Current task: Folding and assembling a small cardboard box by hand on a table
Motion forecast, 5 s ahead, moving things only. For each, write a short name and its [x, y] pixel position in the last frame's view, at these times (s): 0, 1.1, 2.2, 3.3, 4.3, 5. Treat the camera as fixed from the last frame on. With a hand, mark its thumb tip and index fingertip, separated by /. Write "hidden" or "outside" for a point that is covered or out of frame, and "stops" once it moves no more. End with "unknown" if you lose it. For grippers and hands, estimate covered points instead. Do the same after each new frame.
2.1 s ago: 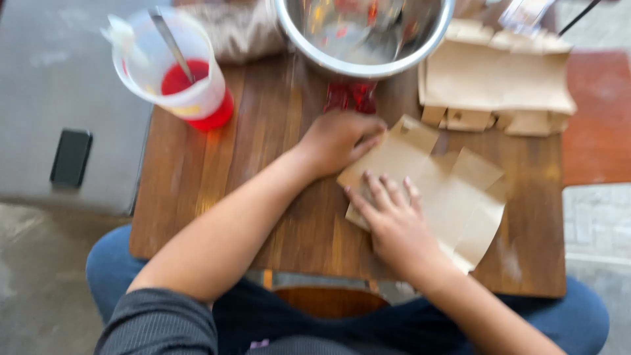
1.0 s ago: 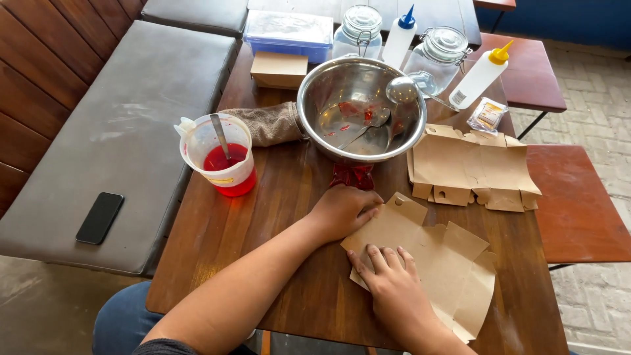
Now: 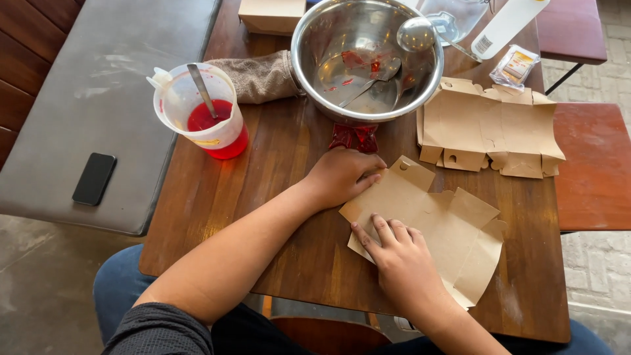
flat brown cardboard box blank: [428, 229] [430, 231] [429, 229] [427, 230] [418, 242] [417, 243]
left hand: [379, 176]/[382, 167] [379, 175]/[381, 168] [376, 175]/[379, 169] [377, 174]/[378, 169] [382, 193]/[370, 186] [382, 198]/[371, 185]
right hand: [387, 256]/[355, 225] [371, 253]/[351, 220] [349, 257]/[349, 221] [353, 256]/[351, 222] [359, 276]/[351, 244] [338, 284]/[340, 235]

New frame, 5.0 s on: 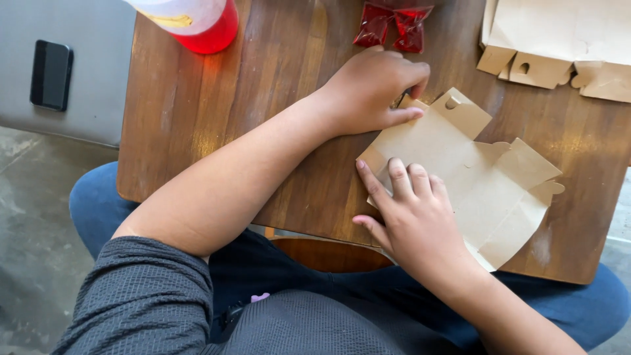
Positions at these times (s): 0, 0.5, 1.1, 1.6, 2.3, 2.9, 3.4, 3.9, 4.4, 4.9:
flat brown cardboard box blank: [461, 177] [465, 179] [464, 179] [465, 180] [473, 186] [472, 188] [468, 186] [470, 187] [467, 191] [469, 184]
left hand: [421, 115]/[409, 96] [420, 118]/[412, 101] [421, 114]/[420, 103] [421, 116]/[419, 103] [424, 112]/[423, 100] [424, 114]/[422, 101] [422, 111]/[418, 103] [425, 111]/[419, 106] [422, 112]/[416, 107] [424, 110]/[418, 102]
right hand: [354, 218]/[362, 162] [366, 222]/[372, 172] [372, 218]/[374, 173] [358, 208]/[360, 160] [362, 215]/[370, 166] [371, 219]/[376, 174] [364, 220]/[369, 170] [371, 221]/[371, 174] [362, 217]/[369, 173] [367, 216]/[370, 172]

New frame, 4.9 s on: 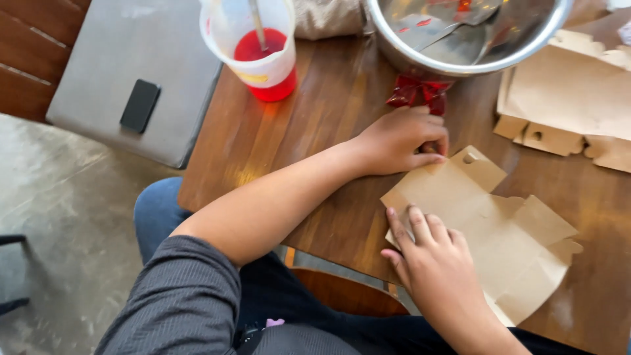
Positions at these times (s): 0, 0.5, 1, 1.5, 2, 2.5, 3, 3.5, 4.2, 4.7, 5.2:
right hand: [385, 251]/[391, 210] [377, 243]/[387, 199] [385, 255]/[398, 213] [376, 239]/[388, 200] [386, 252]/[397, 215] [383, 242]/[389, 203] [386, 246]/[393, 208] [390, 250]/[395, 212] [384, 235]/[385, 199] [385, 245]/[392, 208] [382, 240]/[387, 200]

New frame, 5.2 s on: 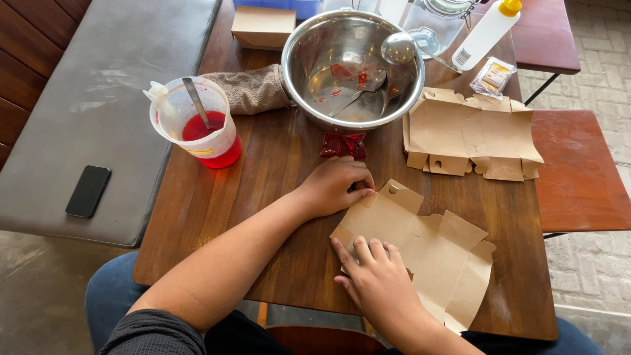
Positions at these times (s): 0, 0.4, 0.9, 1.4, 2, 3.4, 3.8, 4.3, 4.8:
right hand: [338, 276]/[335, 238] [344, 286]/[343, 246] [334, 278]/[332, 237] [347, 292]/[345, 250] [336, 282]/[335, 239] [332, 281]/[333, 238] [336, 282]/[336, 241] [337, 280]/[335, 240] [345, 286]/[344, 249]

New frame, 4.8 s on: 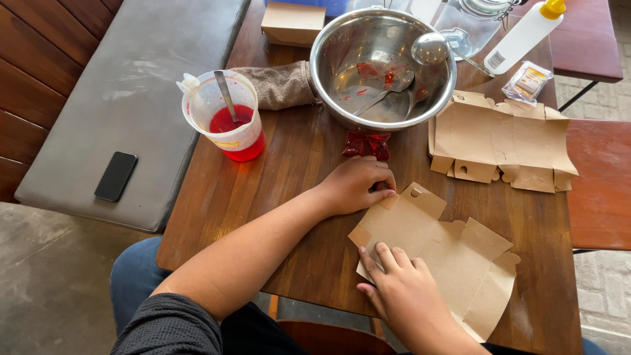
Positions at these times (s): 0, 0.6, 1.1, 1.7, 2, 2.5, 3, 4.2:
right hand: [361, 286]/[362, 250] [351, 276]/[351, 237] [357, 286]/[360, 247] [356, 282]/[356, 242] [359, 287]/[362, 249] [350, 274]/[351, 237] [360, 284]/[361, 247] [357, 285]/[365, 250]

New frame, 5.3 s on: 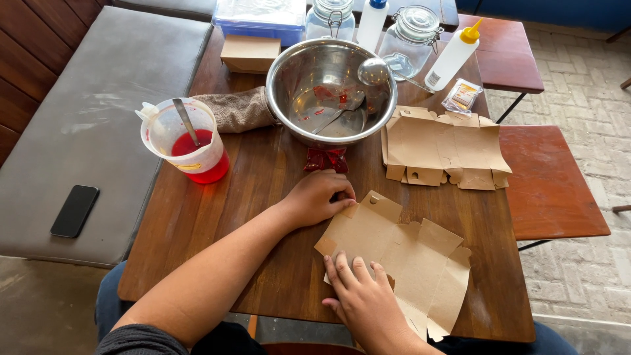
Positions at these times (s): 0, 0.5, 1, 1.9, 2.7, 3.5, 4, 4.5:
right hand: [325, 301]/[327, 256] [324, 300]/[320, 261] [314, 314]/[312, 266] [307, 324]/[312, 264] [301, 328]/[309, 260] [297, 321]/[308, 252] [307, 317]/[323, 253] [301, 315]/[318, 249]

